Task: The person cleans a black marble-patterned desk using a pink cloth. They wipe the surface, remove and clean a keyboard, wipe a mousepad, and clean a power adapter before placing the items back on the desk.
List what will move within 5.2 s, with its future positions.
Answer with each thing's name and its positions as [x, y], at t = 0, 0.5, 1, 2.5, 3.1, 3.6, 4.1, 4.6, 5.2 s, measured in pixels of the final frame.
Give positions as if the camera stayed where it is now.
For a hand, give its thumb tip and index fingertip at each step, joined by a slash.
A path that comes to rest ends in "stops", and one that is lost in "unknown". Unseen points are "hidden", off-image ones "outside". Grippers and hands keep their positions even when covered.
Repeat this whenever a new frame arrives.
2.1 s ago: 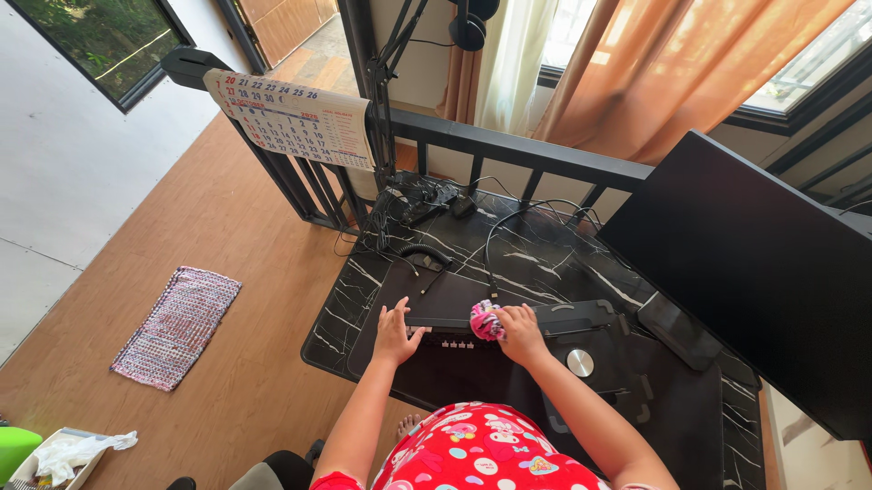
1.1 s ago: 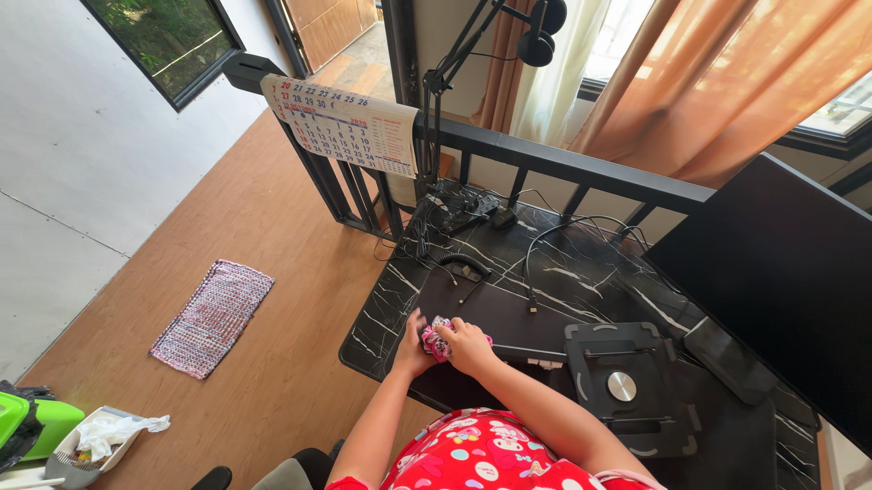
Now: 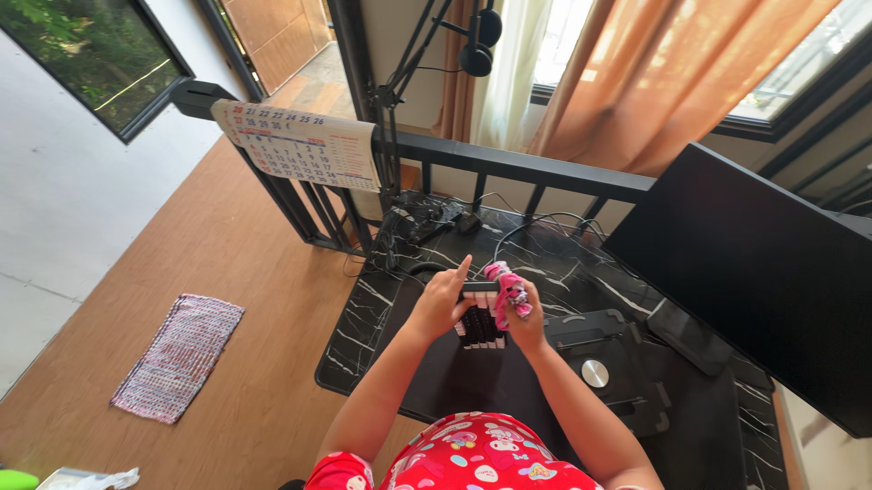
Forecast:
pink patterned cloth: [508, 290] [526, 286] [500, 276] [512, 274] [526, 264] [552, 278] [655, 363] [646, 463] [644, 487]
black and white keyboard: [481, 317] [497, 317] [495, 319] [497, 317] [498, 314] [508, 306] [576, 318] [596, 369] [592, 377]
left hand: [473, 303]/[468, 257] [505, 304]/[497, 249] [495, 306]/[486, 243] [508, 280]/[502, 264] [507, 280]/[484, 249] [524, 336]/[472, 292] [551, 343]/[589, 289] [561, 369]/[633, 369] [575, 378]/[631, 362]
right hand: [503, 301]/[511, 281] [532, 303]/[531, 274] [507, 295]/[500, 267] [503, 291]/[507, 254] [514, 270]/[525, 246] [541, 275]/[563, 262] [660, 357]/[667, 346] [659, 443]/[661, 442] [680, 471]/[654, 464]

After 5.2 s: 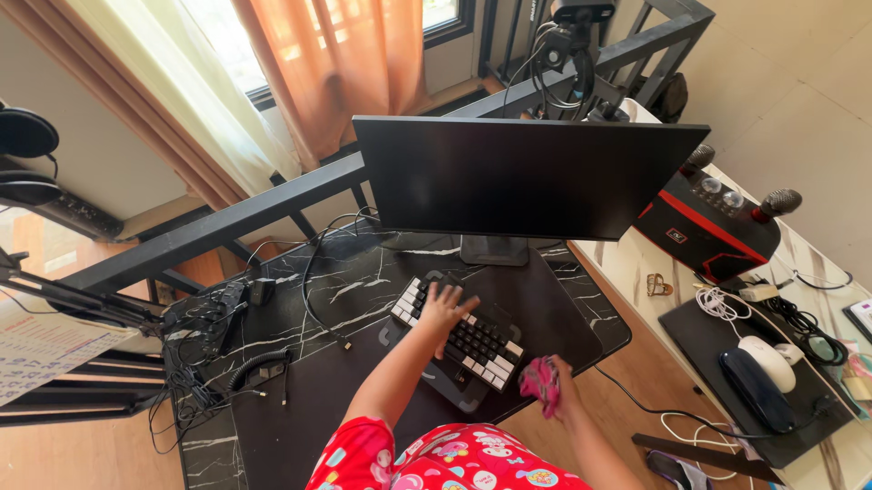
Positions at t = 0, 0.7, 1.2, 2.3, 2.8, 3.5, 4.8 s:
pink patterned cloth: [541, 384] [520, 387] [562, 380] [640, 403] [757, 377] [806, 306] [792, 319]
black and white keyboard: [456, 335] [452, 335] [489, 334] [570, 343] [675, 307] [721, 240] [708, 257]
black laptop stand: [454, 347] [452, 352] [494, 353] [587, 362] [701, 325] [750, 251] [740, 264]
left hand: [445, 346]/[473, 298] [409, 303]/[381, 307] [446, 318]/[436, 324] [524, 325]/[516, 328] [617, 285]/[609, 288] [664, 215]/[658, 221] [653, 240]/[639, 244]
right hand: [553, 352]/[537, 358] [514, 358]/[500, 365] [549, 358]/[543, 360] [629, 384]/[623, 379] [749, 363]/[741, 356] [802, 289]/[796, 288] [788, 305]/[782, 309]

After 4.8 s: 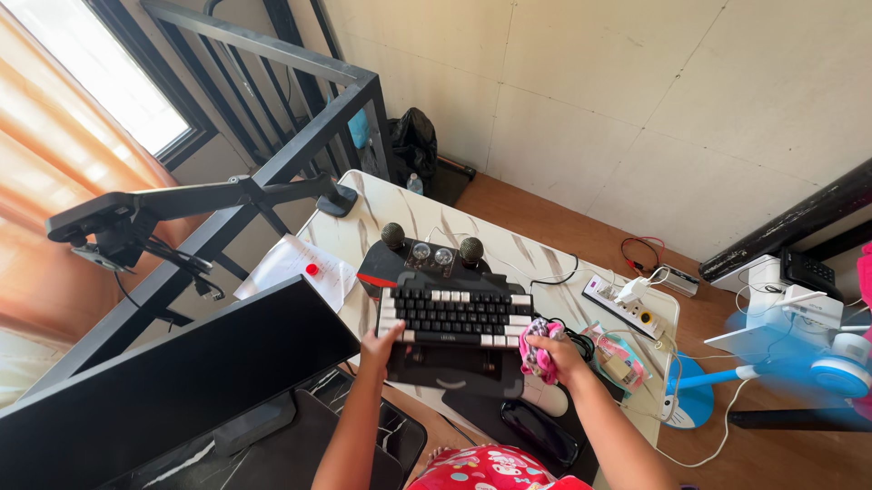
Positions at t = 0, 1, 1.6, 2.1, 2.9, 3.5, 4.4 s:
pink patterned cloth: [538, 350] [526, 368] [525, 365] [522, 364] [446, 385] [354, 430] [460, 362]
black and white keyboard: [455, 317] [442, 345] [443, 341] [442, 340] [362, 412] [275, 489] outside
black laptop stand: [455, 342] [444, 371] [445, 367] [445, 364] [364, 448] outside outside
left hand: [402, 324]/[399, 326] [393, 357]/[392, 360] [396, 350]/[394, 354] [395, 350]/[391, 354] [319, 457]/[320, 458] outside [343, 449]/[308, 436]
right hand: [530, 338]/[529, 342] [514, 358]/[513, 358] [512, 354]/[511, 354] [511, 352]/[510, 352] [429, 382]/[428, 379] [336, 433]/[334, 430] [471, 330]/[452, 341]

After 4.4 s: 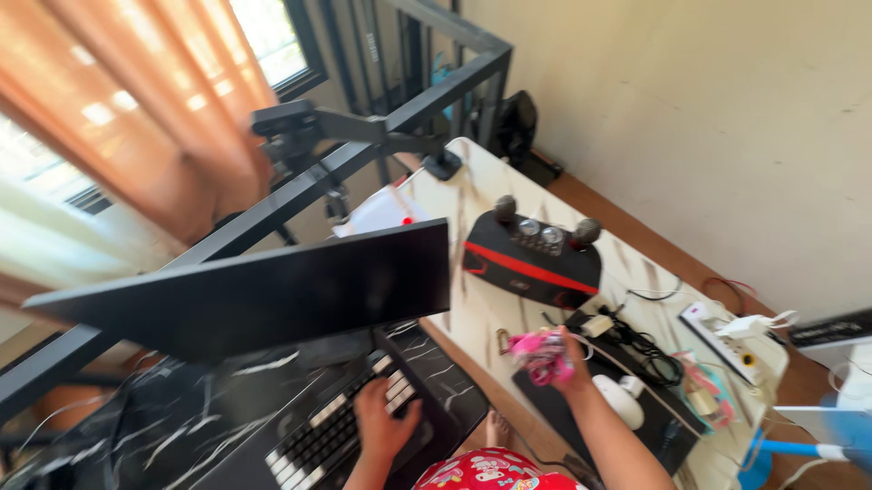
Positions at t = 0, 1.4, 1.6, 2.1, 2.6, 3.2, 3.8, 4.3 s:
pink patterned cloth: [542, 355] [588, 302] [588, 296] [589, 283] [591, 271] [511, 369] [424, 410] [429, 413]
black and white keyboard: [338, 425] hidden hidden hidden hidden [321, 436] [333, 421] [336, 422]
black laptop stand: [362, 433] [362, 433] [362, 433] [362, 433] [362, 433] [362, 433] [326, 452] [332, 452]
black and red karaoke speaker: [531, 259] [528, 258] [528, 250] [523, 224] [526, 214] [516, 209] stops
left hand: [415, 404]/[388, 381] [490, 293]/[456, 268] [490, 285]/[454, 259] [486, 260]/[452, 233] [489, 252]/[448, 225] [390, 394]/[392, 383] [266, 467]/[261, 475] [287, 457]/[288, 452]
right hand: [562, 328]/[538, 334] [574, 307]/[584, 277] [573, 297]/[581, 267] [566, 271]/[577, 242] [568, 264]/[582, 237] [513, 347]/[509, 343] [389, 397]/[395, 387] [389, 402]/[401, 393]

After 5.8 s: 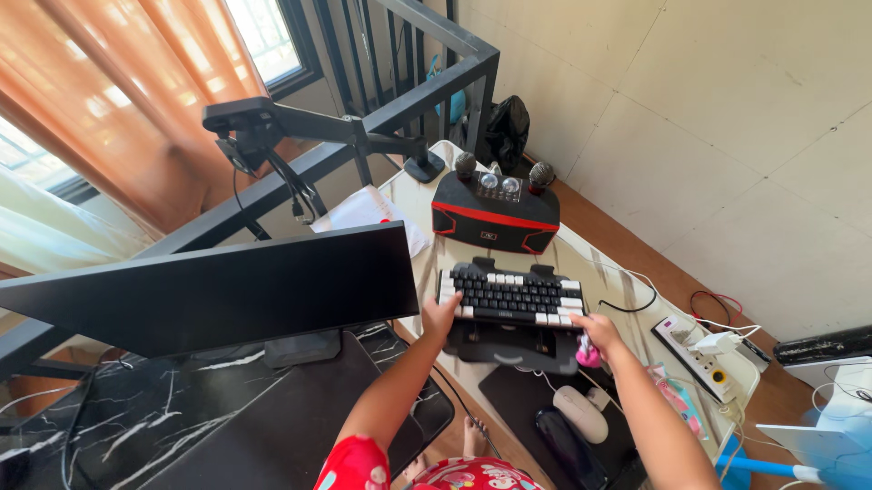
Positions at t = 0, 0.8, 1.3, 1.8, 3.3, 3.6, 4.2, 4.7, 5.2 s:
pink patterned cloth: [587, 351] [569, 317] [560, 324] [569, 256] outside outside [235, 458] outside [222, 452]
black and white keyboard: [511, 298] [503, 264] [498, 263] [485, 276] [348, 361] stops
black laptop stand: [511, 321] [497, 297] [493, 299] [468, 298] stops
left hand: [459, 295]/[449, 297] [450, 270]/[434, 279] [442, 269]/[426, 278] [453, 279]/[417, 273] outside outside outside outside outside
right hand: [567, 311]/[568, 319] [541, 286]/[548, 300] [532, 292]/[538, 304] [574, 255]/[578, 238] outside outside [251, 439]/[241, 405] outside/[193, 479] [228, 439]/[218, 420]

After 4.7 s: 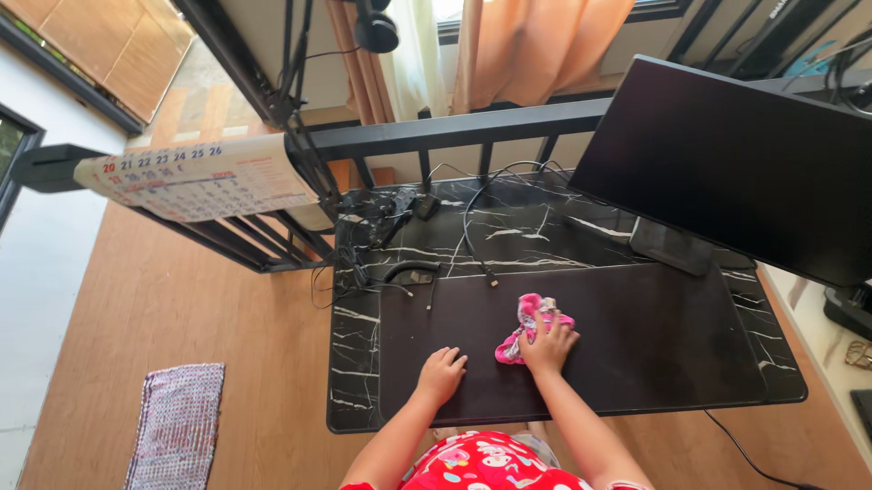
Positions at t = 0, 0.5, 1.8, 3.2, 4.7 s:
pink patterned cloth: [531, 327] [590, 302] [673, 328] [456, 320] [398, 299]
left hand: [466, 369]/[467, 352] [396, 329]/[396, 311] [445, 316]/[429, 284] [429, 357]/[410, 329] [391, 380]/[379, 376]
right hand: [519, 333]/[535, 306] [602, 296]/[603, 276] [676, 326]/[694, 306] [458, 327]/[462, 297] [401, 302]/[391, 287]

